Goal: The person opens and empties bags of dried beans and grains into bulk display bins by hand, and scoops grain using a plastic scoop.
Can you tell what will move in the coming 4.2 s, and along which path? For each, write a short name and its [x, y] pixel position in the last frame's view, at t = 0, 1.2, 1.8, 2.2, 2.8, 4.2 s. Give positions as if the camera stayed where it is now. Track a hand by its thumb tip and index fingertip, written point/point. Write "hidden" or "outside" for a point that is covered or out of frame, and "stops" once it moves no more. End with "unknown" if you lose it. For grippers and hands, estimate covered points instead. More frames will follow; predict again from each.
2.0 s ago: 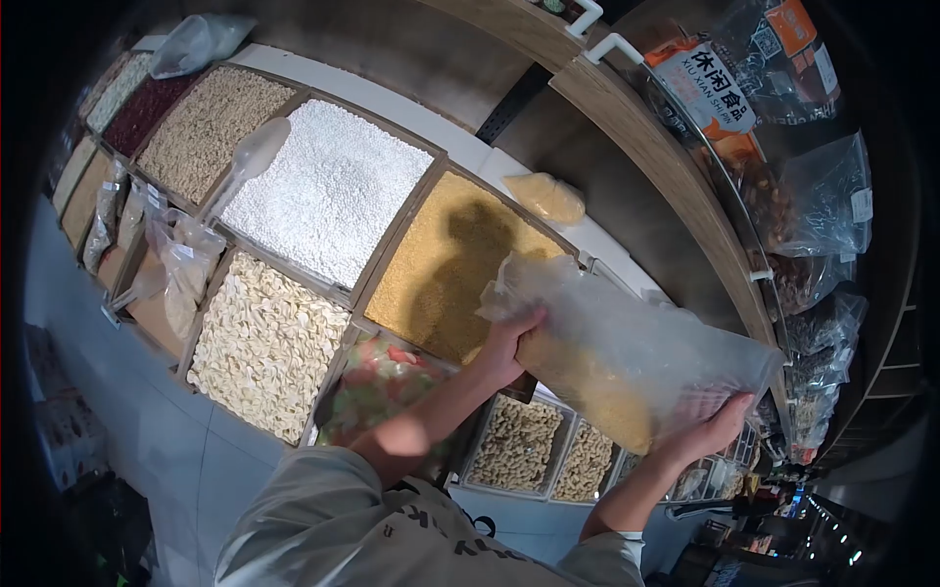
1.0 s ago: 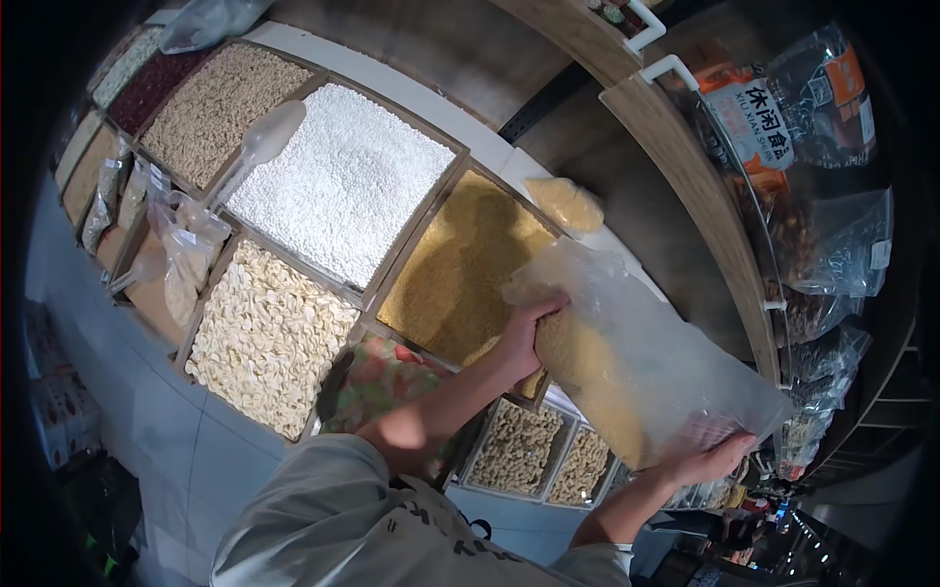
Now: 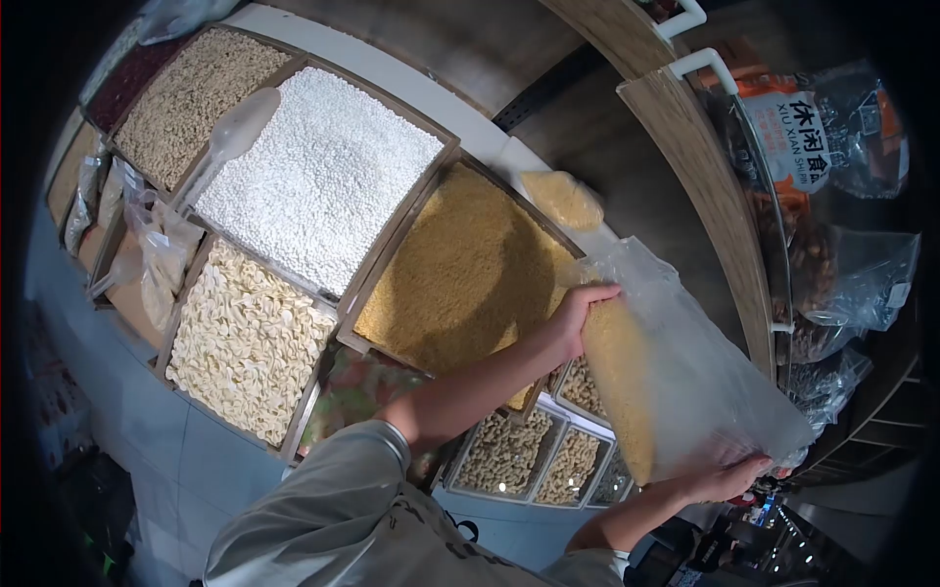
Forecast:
large clear plastic grain bag: [673, 370] [676, 379] [661, 433] [647, 465] [636, 494] [592, 467]
left hand: [617, 285]/[620, 292] [625, 297]/[639, 304] [607, 343]/[621, 349] [594, 371]/[611, 377] [580, 402]/[600, 405] [496, 379]/[513, 370]
right hand: [766, 459]/[769, 435] [762, 465]/[763, 447] [744, 512]/[745, 484] [732, 539]/[734, 513] [718, 565]/[716, 541] [708, 541]/[704, 507]

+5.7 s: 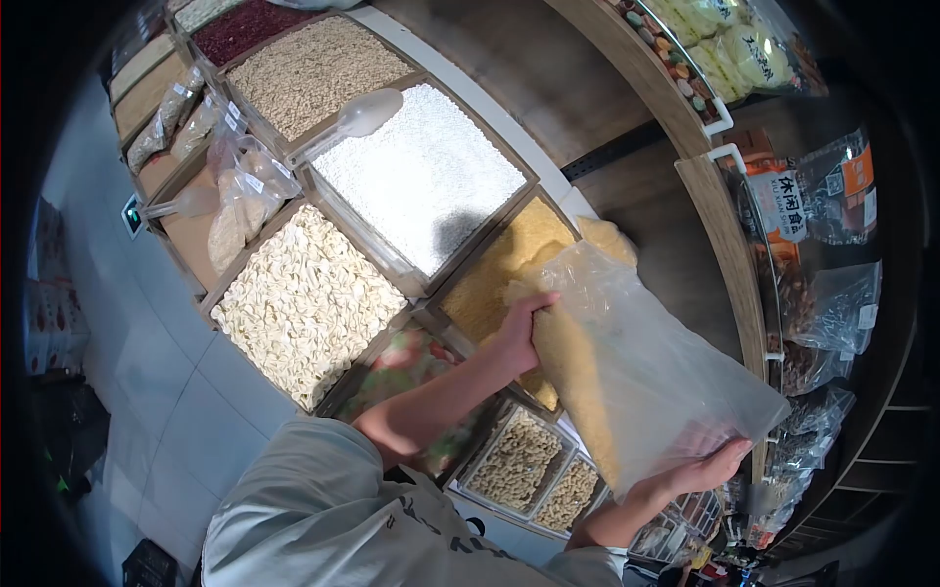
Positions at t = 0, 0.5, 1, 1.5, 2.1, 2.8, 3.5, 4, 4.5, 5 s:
large clear plastic grain bag: [643, 370] [658, 358] [676, 378] [682, 362] [669, 312] [682, 356] [687, 362] [690, 370] [693, 385] [687, 405]
left hand: [558, 294]/[573, 294] [579, 280]/[593, 283] [611, 295]/[621, 300] [616, 282]/[621, 289] [597, 237]/[602, 243] [628, 279]/[631, 284] [634, 283]/[634, 289] [638, 291]/[636, 296] [641, 304]/[642, 310] [640, 324]/[642, 331]
right hand: [746, 445]/[742, 413] [760, 434]/[756, 411] [765, 456]/[765, 436] [766, 439]/[767, 420] [765, 394]/[763, 374] [761, 428]/[760, 410] [763, 430]/[762, 412] [761, 439]/[762, 421] [761, 454]/[762, 435] [754, 474]/[756, 458]

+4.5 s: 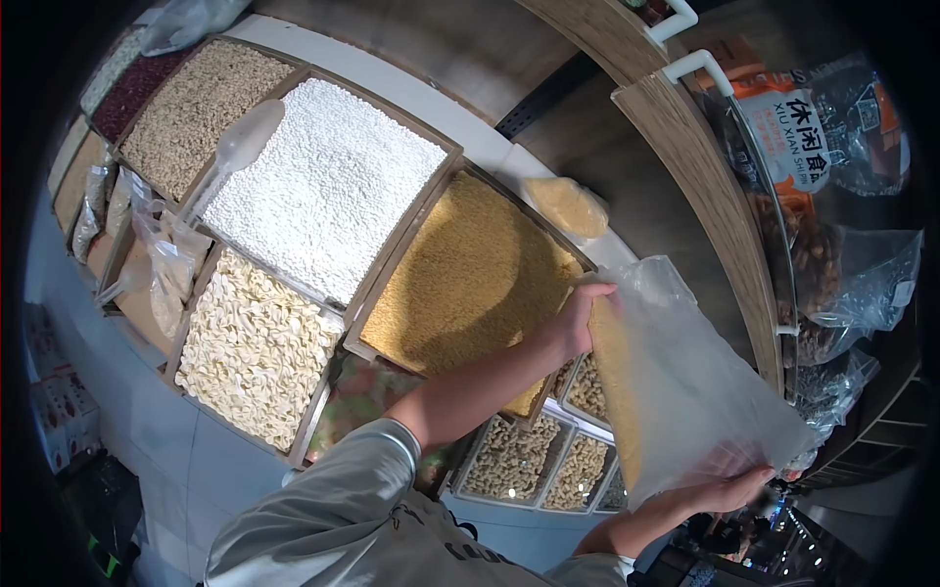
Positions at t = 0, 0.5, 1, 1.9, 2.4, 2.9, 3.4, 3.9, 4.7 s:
large clear plastic grain bag: [684, 387] [678, 409] [672, 440] [663, 461] [674, 429] [668, 399] [662, 422] [659, 449] [620, 440]
left hand: [612, 283]/[614, 291] [613, 308]/[617, 316] [603, 337]/[605, 343] [580, 359]/[586, 362] [585, 323]/[591, 328] [560, 288]/[565, 293] [552, 324]/[549, 331] [544, 347]/[544, 352] [480, 346]/[499, 332]
right hand: [768, 472]/[773, 442] [761, 489]/[765, 464] [757, 515]/[760, 490] [751, 536]/[754, 506] [768, 513]/[771, 483] [774, 486]/[773, 453] [776, 503]/[773, 466] [776, 514]/[774, 483] [776, 503]/[765, 473]

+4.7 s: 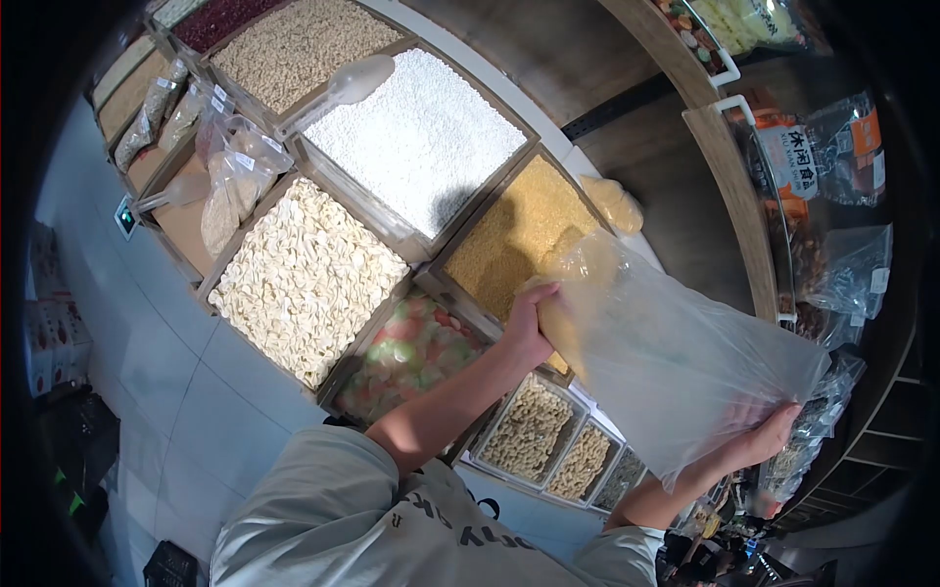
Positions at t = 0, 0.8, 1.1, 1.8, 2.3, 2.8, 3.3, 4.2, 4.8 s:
large clear plastic grain bag: [673, 358] [672, 385] [678, 395] [690, 410] [691, 418] [719, 373] [725, 303] [750, 275] [734, 264]
left hand: [555, 285]/[567, 280] [563, 318]/[573, 312] [574, 324]/[579, 322] [591, 344]/[594, 344] [591, 356]/[593, 357] [602, 301]/[614, 301] [585, 254]/[610, 255] [737, 248]/[737, 195] [807, 180]/[795, 178]
right hand: [796, 405]/[782, 386] [785, 430]/[774, 409] [784, 440]/[774, 420] [787, 451]/[778, 433] [786, 450]/[779, 435] [818, 392]/[805, 377] [836, 302]/[815, 300] [812, 257]/[821, 280] [778, 331]/[781, 330]

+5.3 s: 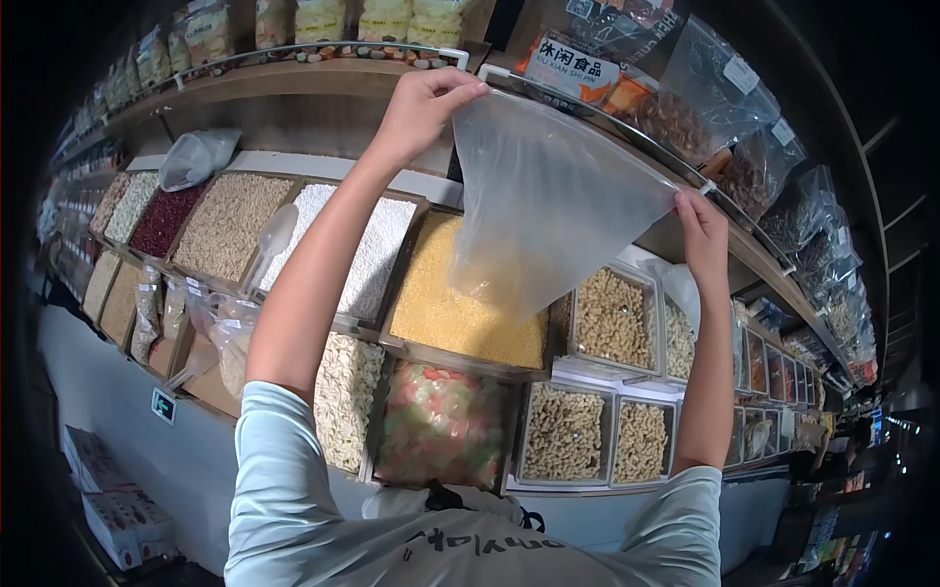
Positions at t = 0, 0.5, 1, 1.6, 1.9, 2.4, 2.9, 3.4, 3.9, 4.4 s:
large clear plastic grain bag: [543, 198] [548, 171] [553, 194] [574, 204] [534, 263] [506, 370] [495, 450] [507, 454] [492, 466] [508, 535]
left hand: [481, 91]/[481, 93] [457, 67]/[463, 72] [436, 91]/[435, 97] [393, 65]/[404, 72] [378, 214]/[434, 197] [424, 381]/[421, 393] [411, 444]/[410, 434] [437, 463]/[432, 425] [435, 479]/[451, 440] [504, 576]/[523, 550]
right hand: [678, 197]/[673, 195] [686, 189]/[683, 186] [692, 208]/[691, 214] [582, 298]/[590, 289] [589, 326]/[582, 318] [582, 398]/[571, 389] [617, 440]/[609, 424] [567, 464]/[612, 429] [535, 468]/[564, 441] [509, 550]/[540, 521]

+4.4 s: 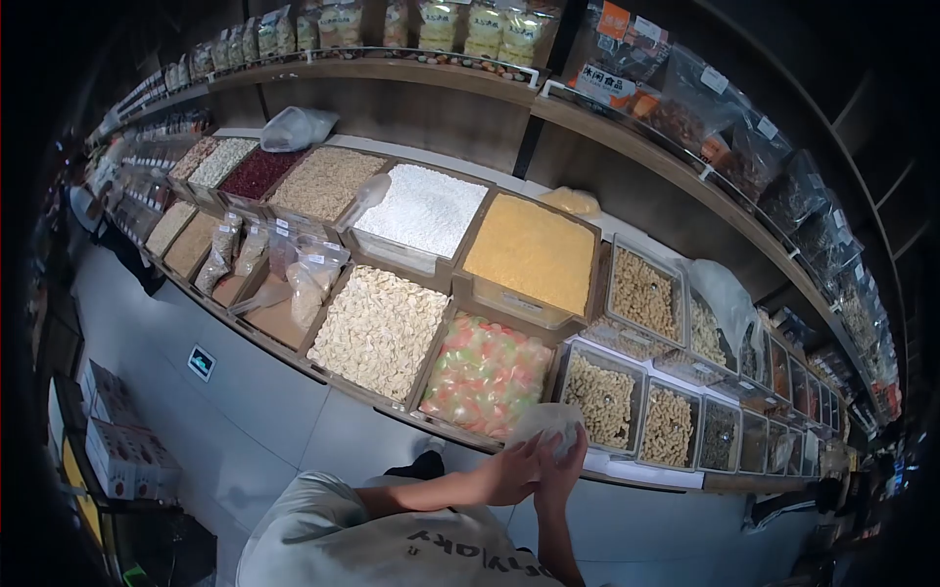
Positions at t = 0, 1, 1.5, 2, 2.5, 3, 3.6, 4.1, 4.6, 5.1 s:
large clear plastic grain bag: [546, 429] [287, 340] [278, 315] [266, 308] stops
translucent plastic scoop: [367, 195] [364, 192] [394, 199] [480, 214] [471, 208] [463, 206] [474, 213] [435, 212] [435, 216] [427, 197]
left hand: [536, 481]/[560, 442] [254, 297]/[256, 294] [272, 301]/[263, 278] [300, 290]/[289, 268] [310, 288]/[302, 269] [307, 282]/[300, 264] [297, 263]/[295, 253] [281, 261]/[283, 252] [277, 272]/[280, 263] [301, 289]/[302, 279]
right hand: [545, 449]/[576, 424] [312, 203]/[325, 189] [358, 208]/[378, 192] [453, 227]/[466, 220] [454, 215]/[467, 209] [449, 215]/[461, 211] [455, 236]/[470, 231] [416, 236]/[427, 235] [421, 246]/[427, 243] [411, 245]/[429, 230]

